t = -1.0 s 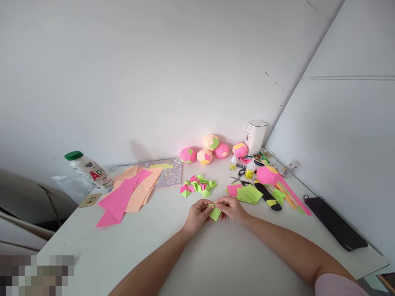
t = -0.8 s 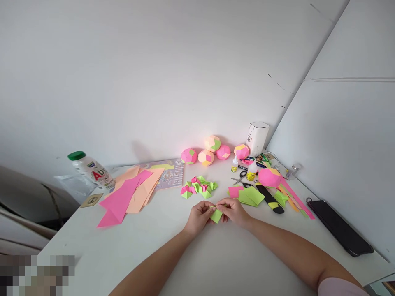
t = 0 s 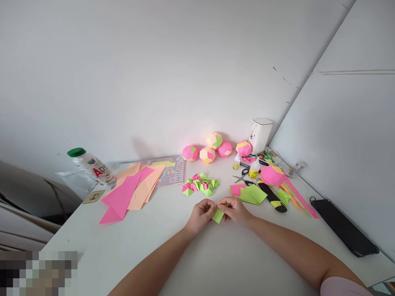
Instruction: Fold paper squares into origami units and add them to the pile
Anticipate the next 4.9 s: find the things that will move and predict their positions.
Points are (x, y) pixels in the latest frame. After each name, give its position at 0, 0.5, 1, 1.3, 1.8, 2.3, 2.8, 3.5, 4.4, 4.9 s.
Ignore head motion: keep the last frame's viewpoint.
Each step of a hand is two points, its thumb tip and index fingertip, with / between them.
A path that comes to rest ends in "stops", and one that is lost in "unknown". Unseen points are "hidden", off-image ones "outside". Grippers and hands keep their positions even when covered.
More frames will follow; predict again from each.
left hand: (217, 204)/(215, 208) (214, 202)/(211, 206) (217, 204)/(215, 209) (219, 207)/(216, 211) (213, 205)/(209, 208) (216, 205)/(214, 208) (210, 198)/(208, 204) (213, 198)/(215, 205) (217, 206)/(217, 199) (217, 207)/(217, 200)
right hand: (218, 205)/(217, 208) (219, 203)/(219, 207) (219, 205)/(220, 208) (220, 206)/(220, 209) (224, 201)/(226, 204) (219, 203)/(222, 205) (222, 199)/(224, 203) (222, 200)/(223, 202) (221, 202)/(220, 200) (220, 204)/(219, 202)

